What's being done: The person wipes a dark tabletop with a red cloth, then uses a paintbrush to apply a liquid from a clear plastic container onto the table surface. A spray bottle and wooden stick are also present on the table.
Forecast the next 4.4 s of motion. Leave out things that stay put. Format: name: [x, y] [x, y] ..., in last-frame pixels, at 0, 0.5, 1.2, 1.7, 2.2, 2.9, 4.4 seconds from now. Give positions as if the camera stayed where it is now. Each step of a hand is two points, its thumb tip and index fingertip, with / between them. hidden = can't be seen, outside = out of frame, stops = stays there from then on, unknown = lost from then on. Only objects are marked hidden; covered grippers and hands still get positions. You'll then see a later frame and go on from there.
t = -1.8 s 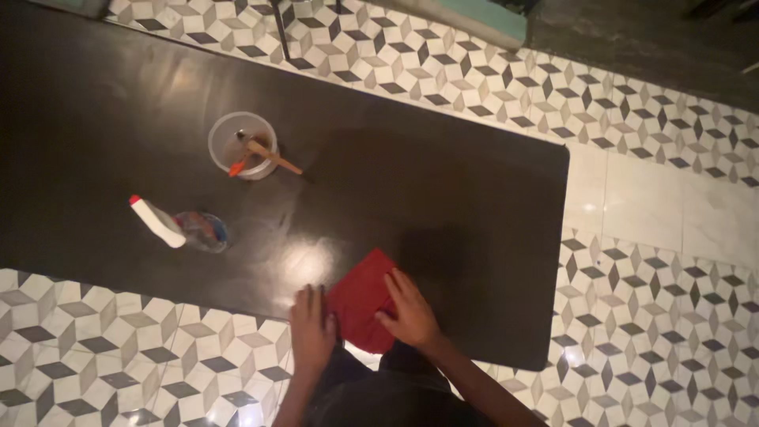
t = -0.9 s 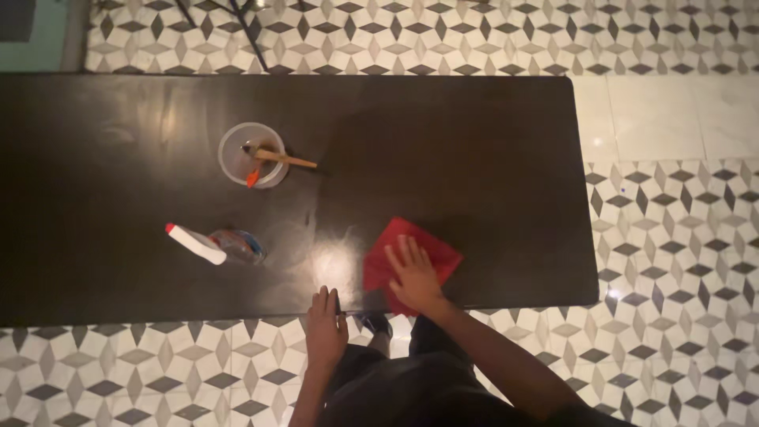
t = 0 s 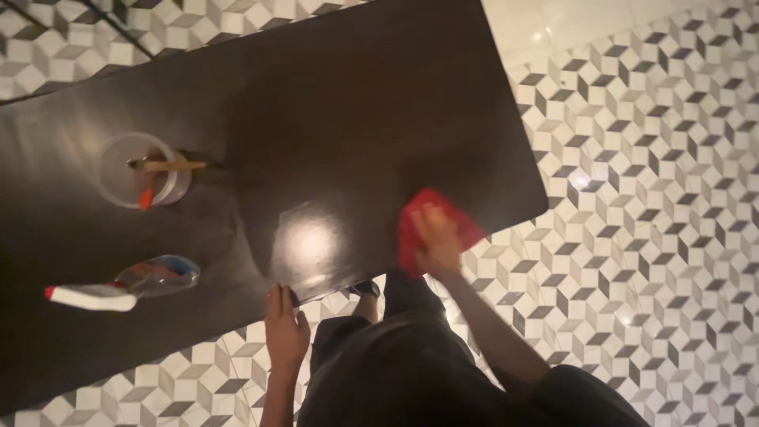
red cloth: [436, 231] [501, 214] [303, 290] [380, 251] [504, 220] [313, 273] [499, 198]
left hand: [300, 312]/[285, 285] [301, 313]/[285, 287] [287, 349]/[261, 325] [296, 330]/[273, 302] [299, 330]/[281, 303] [292, 335]/[285, 303] [415, 263]/[374, 239]
right hand: [420, 250]/[418, 216] [480, 220]/[495, 194] [296, 323]/[266, 299] [372, 275]/[356, 242] [484, 221]/[499, 194] [305, 300]/[274, 278] [488, 199]/[501, 163]

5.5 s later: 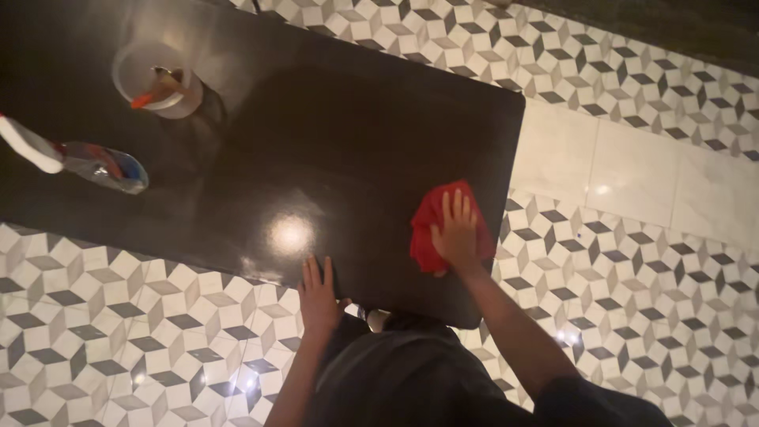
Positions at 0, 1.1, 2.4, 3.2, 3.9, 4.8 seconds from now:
red cloth: [451, 227] [407, 265] [438, 235] [392, 239] [382, 239] [356, 246]
left hand: [349, 301]/[325, 257] [350, 299]/[326, 255] [353, 301]/[327, 259] [293, 296]/[275, 256] [270, 293]/[260, 256] [262, 300]/[254, 256]
right hand: [431, 225]/[446, 191] [394, 279]/[381, 243] [416, 239]/[426, 205] [372, 244]/[380, 208] [362, 240]/[376, 208] [338, 252]/[345, 216]

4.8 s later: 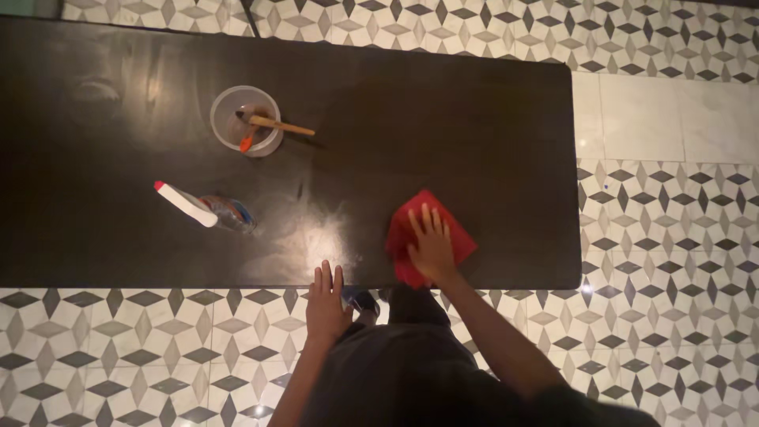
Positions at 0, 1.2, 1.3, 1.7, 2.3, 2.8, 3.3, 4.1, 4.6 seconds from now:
red cloth: [428, 238] [397, 213] [378, 212] [386, 237] [384, 233] [360, 202] [390, 183] [381, 181] [438, 205]
left hand: [352, 307]/[337, 266] [357, 308]/[340, 269] [356, 309]/[339, 271] [357, 312]/[340, 272] [352, 302]/[334, 265] [356, 291]/[335, 253] [353, 279]/[336, 240] stops
right hand: [411, 247]/[413, 213] [381, 227]/[373, 189] [361, 227]/[351, 192] [378, 252]/[359, 221] [375, 250]/[356, 218] [348, 218]/[332, 185] [373, 196]/[367, 160] [364, 194]/[358, 160] [420, 213]/[416, 179]

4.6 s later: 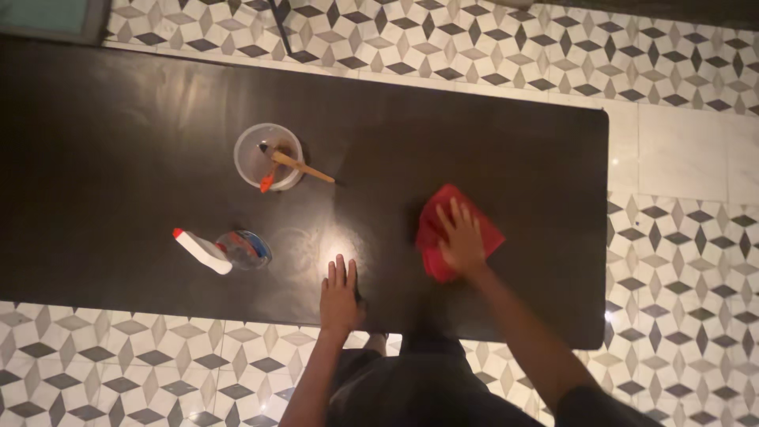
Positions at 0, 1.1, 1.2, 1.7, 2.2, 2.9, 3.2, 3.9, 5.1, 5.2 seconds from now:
red cloth: [457, 232] [450, 265] [467, 278] [485, 248] [520, 235] [567, 230] [543, 234] [520, 233] [521, 215] [505, 210]
left hand: [363, 302]/[350, 260] [368, 300]/[350, 255] [369, 297]/[350, 252] [408, 292]/[392, 246] [441, 289]/[420, 242] [439, 287]/[421, 239] [438, 289]/[421, 239] [439, 294]/[421, 246] [407, 295]/[381, 253] [407, 295]/[381, 253]
right hand: [437, 239]/[435, 205] [432, 275]/[433, 240] [447, 289]/[450, 254] [462, 252]/[472, 219] [502, 236]/[512, 206] [550, 229]/[567, 200] [520, 242]/[528, 209] [499, 243]/[503, 210] [501, 220]/[506, 187] [483, 217]/[487, 184]

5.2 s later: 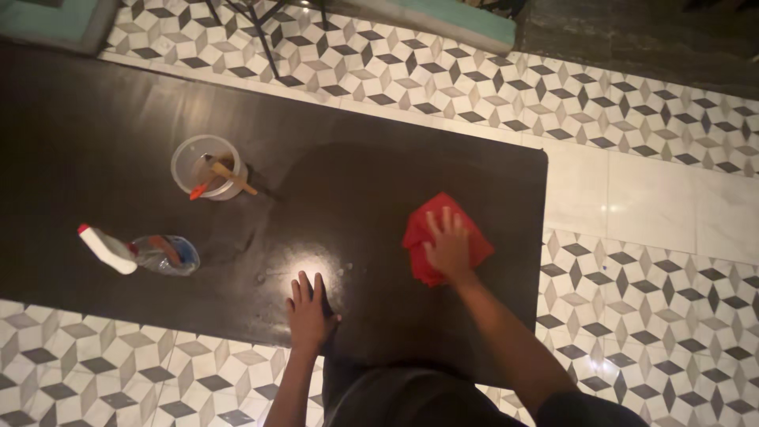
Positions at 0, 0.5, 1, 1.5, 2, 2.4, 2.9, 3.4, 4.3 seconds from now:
red cloth: [446, 240] [441, 272] [388, 275] [398, 245] [384, 280] [346, 239] [367, 235] [346, 278] [366, 276]
left hand: [340, 318]/[317, 274] [343, 317]/[318, 272] [330, 320]/[311, 276] [306, 313]/[294, 265] [303, 312]/[293, 263] [303, 314]/[291, 265] [300, 315]/[288, 266] [281, 328]/[278, 283] [292, 349]/[283, 312]
right hand: [425, 245]/[429, 213] [428, 283]/[418, 248] [373, 290]/[365, 253] [378, 247]/[385, 214] [371, 288]/[367, 252] [332, 250]/[327, 214] [352, 242]/[350, 207] [337, 295]/[322, 258] [355, 292]/[337, 258]

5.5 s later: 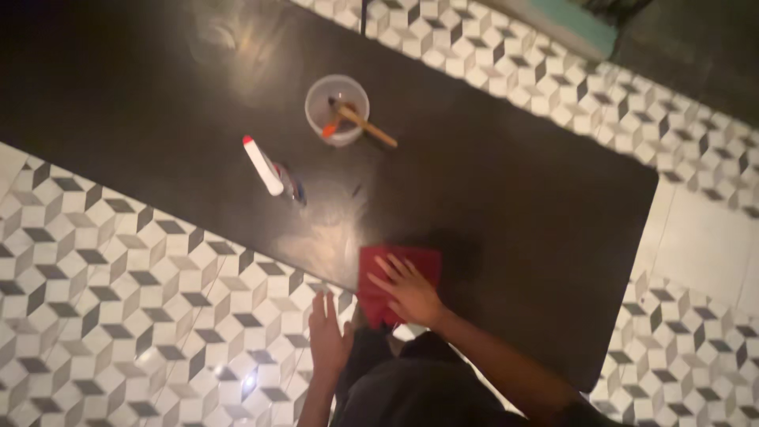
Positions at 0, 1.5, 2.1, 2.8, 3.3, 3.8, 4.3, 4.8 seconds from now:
red cloth: [397, 283] [495, 320] [450, 295] [547, 346] [559, 336] [574, 292] [559, 347] [568, 275]
left hand: [347, 323]/[328, 292] [371, 300]/[361, 266] [372, 299]/[368, 265] [431, 307]/[426, 266] [440, 310]/[427, 268] [438, 313]/[426, 271] stops
right hand: [391, 304]/[370, 275] [470, 329]/[482, 296] [423, 299]/[437, 267] [521, 350]/[548, 329] [540, 329]/[565, 307] [560, 288]/[585, 263] [535, 357]/[549, 324] [543, 268]/[566, 243]

